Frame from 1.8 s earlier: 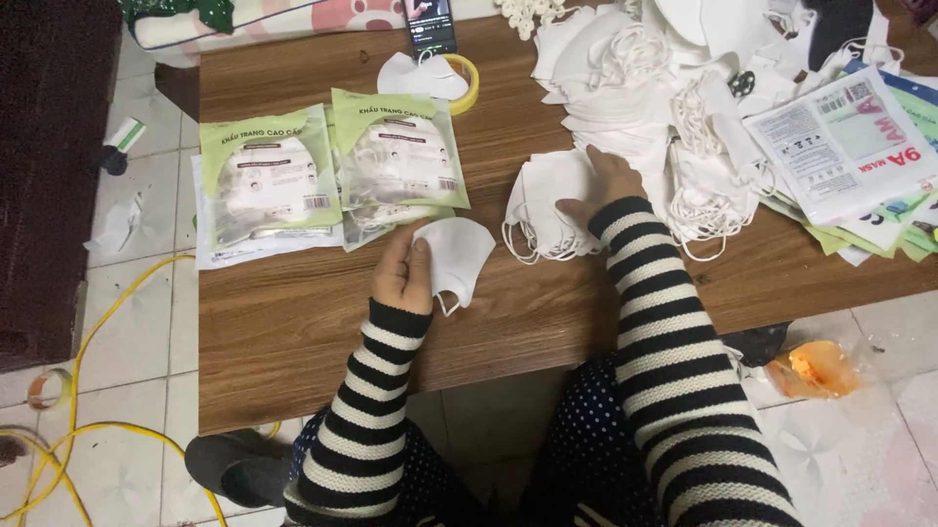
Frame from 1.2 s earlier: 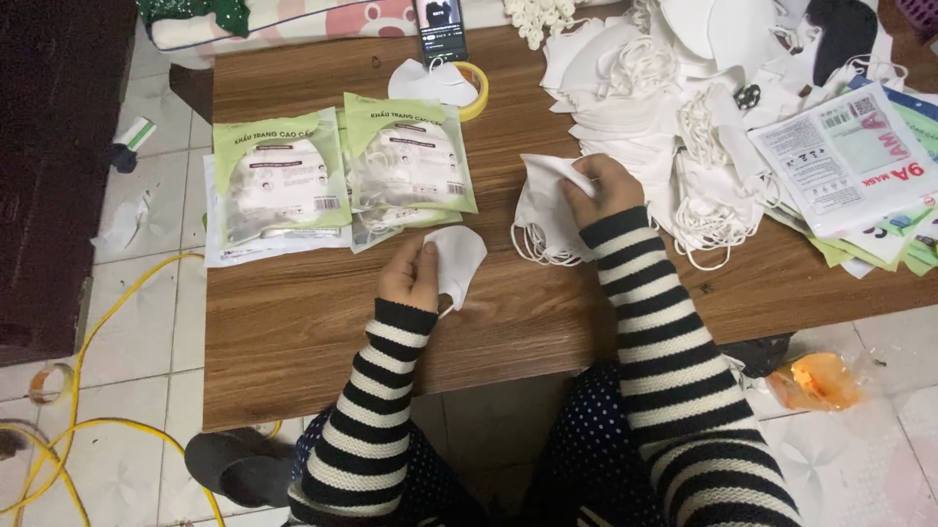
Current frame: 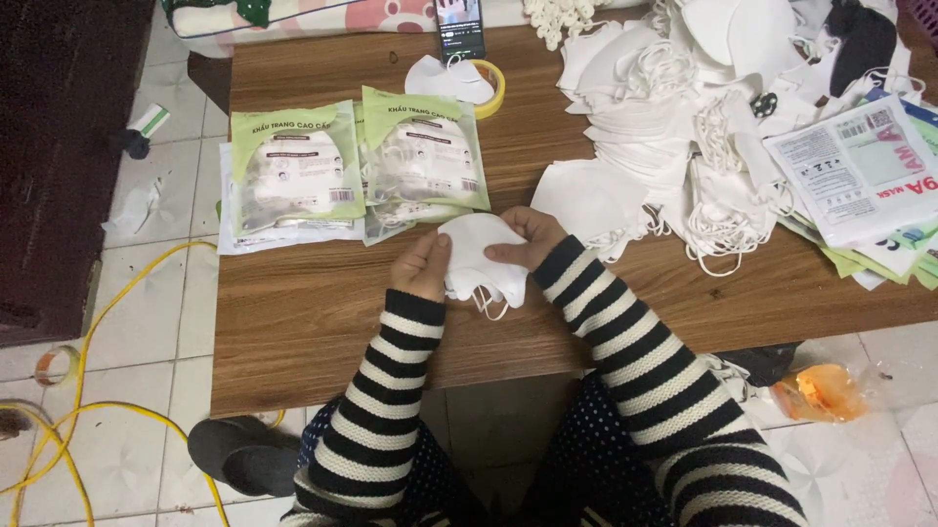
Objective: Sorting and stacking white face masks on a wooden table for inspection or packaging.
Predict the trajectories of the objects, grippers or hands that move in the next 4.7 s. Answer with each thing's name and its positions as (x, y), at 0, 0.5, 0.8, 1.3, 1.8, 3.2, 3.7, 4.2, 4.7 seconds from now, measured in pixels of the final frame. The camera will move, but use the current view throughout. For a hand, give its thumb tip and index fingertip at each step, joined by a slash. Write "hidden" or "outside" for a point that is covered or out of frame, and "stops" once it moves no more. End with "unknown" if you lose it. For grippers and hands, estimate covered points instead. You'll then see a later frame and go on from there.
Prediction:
stack of white face masks: (478, 261) (480, 257) (477, 255) (473, 256) (472, 264) (500, 272) (500, 271) (499, 270) (488, 267)
white face mask: hidden (578, 195) (578, 195) (556, 199) (496, 260) hidden hidden hidden hidden
white face mask: hidden hidden hidden hidden (587, 194) (587, 194) (587, 194) (583, 192) (560, 197)
left hand: (443, 237)/(450, 228) (438, 237)/(446, 230) (440, 237)/(450, 230) (439, 238)/(448, 232) (444, 240)/(453, 231) (460, 248)/(464, 230) stops
right hand: (483, 249)/(495, 231) (543, 197)/(547, 183) (568, 212)/(597, 175) (570, 180)/(573, 177) (503, 230)/(506, 230) (592, 205)/(625, 170) (586, 206)/(628, 165) (594, 198)/(620, 162) (577, 191)/(596, 170)

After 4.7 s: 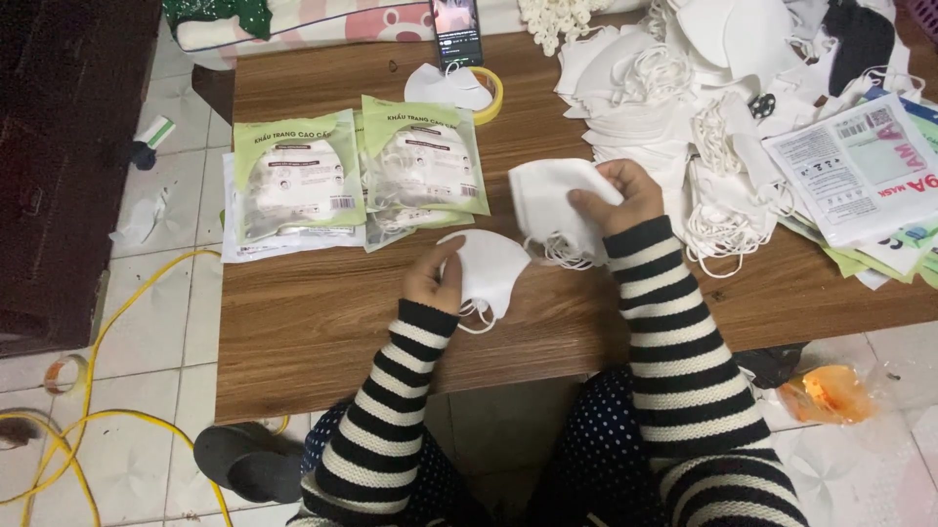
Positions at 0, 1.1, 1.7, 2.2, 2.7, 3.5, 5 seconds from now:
white face mask: (557, 201) (488, 250) (489, 249) hidden hidden hidden hidden
white face mask: hidden hidden hidden (584, 194) (584, 194) (584, 194) (556, 213)
left hand: (454, 256)/(462, 238) (438, 243)/(450, 238) (436, 242)/(452, 241) (445, 241)/(455, 238) (452, 246)/(439, 213) (458, 256)/(466, 237) (455, 257)/(463, 240)
right hand: (574, 195)/(592, 173) (524, 215)/(523, 203) (524, 212)/(521, 203) (528, 213)/(531, 204) (569, 213)/(591, 178) (589, 217)/(587, 190) (563, 232)/(585, 186)

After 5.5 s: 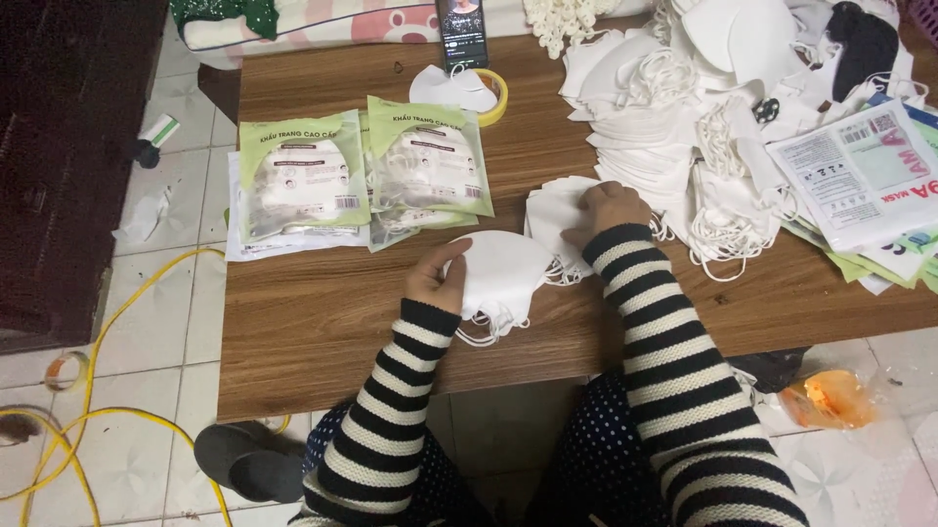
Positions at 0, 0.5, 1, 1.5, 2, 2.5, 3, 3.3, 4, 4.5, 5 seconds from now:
stack of white face masks: (501, 274) (501, 275) (474, 271) (496, 276) (498, 274) (498, 274) (498, 274) (498, 274) (491, 274) (483, 279) (502, 286)
white face mask: (560, 214) (555, 218) (533, 222) (498, 270) hidden hidden hidden hidden hidden hidden hidden
white face mask: hidden hidden hidden (564, 210) (564, 210) (564, 210) (558, 213) (556, 217) (554, 207) (527, 265) (507, 279)
right hand: (570, 233)/(585, 207) (563, 216)/(572, 197) (560, 200)/(563, 198) (508, 245)/(515, 244) (557, 235)/(575, 190) (557, 228)/(573, 190) (558, 233)/(580, 183) (570, 216)/(576, 191) (585, 184)/(590, 177) (538, 228)/(539, 218) (508, 248)/(512, 240)

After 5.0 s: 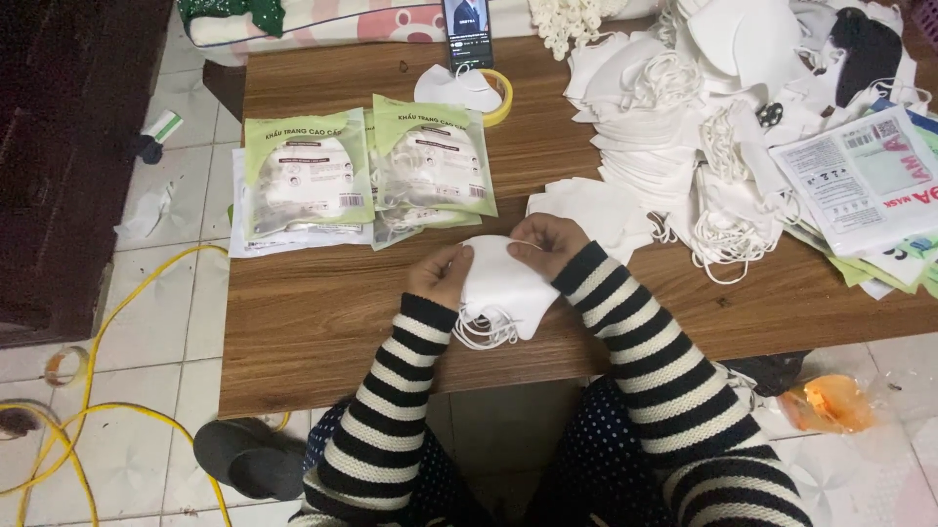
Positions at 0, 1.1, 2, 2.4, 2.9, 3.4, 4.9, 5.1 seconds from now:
stack of white face masks: (503, 285) (510, 286) (508, 287) (489, 276) (498, 283) (500, 286) (487, 274) (481, 273)
white face mask: (572, 203) (572, 203) (560, 223) (551, 211) (506, 272) (504, 279) hidden hidden
white face mask: hidden hidden hidden hidden (564, 199) (564, 199) (539, 210) (531, 214)
right hand: (509, 247)/(513, 239) (559, 237)/(574, 193) (587, 204)/(588, 200) (588, 182)/(593, 181) (519, 237)/(519, 231) (508, 248)/(514, 242) (562, 201)/(563, 181) (554, 206)/(556, 190)

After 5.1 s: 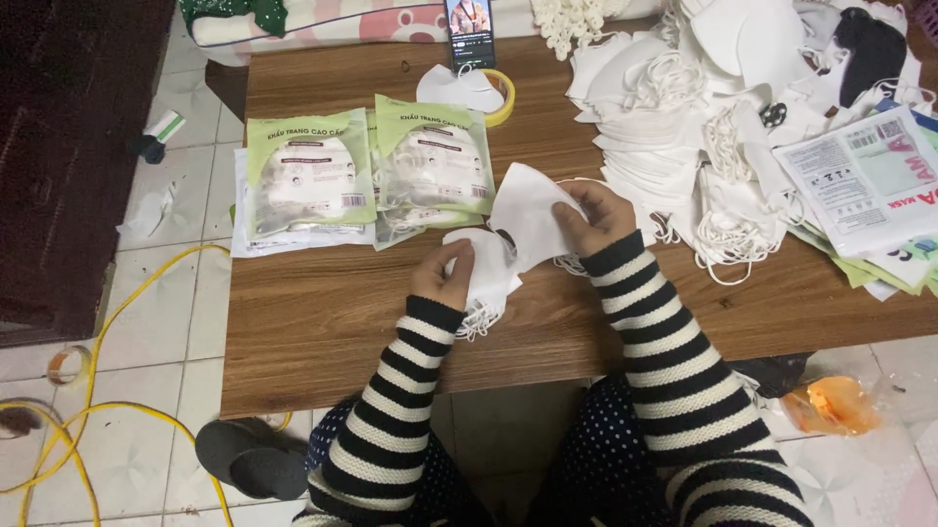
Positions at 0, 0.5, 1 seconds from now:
white face mask: (532, 214) (511, 249) (502, 268)
right hand: (555, 205)/(557, 189) (528, 226)/(527, 215) (514, 245)/(512, 240)

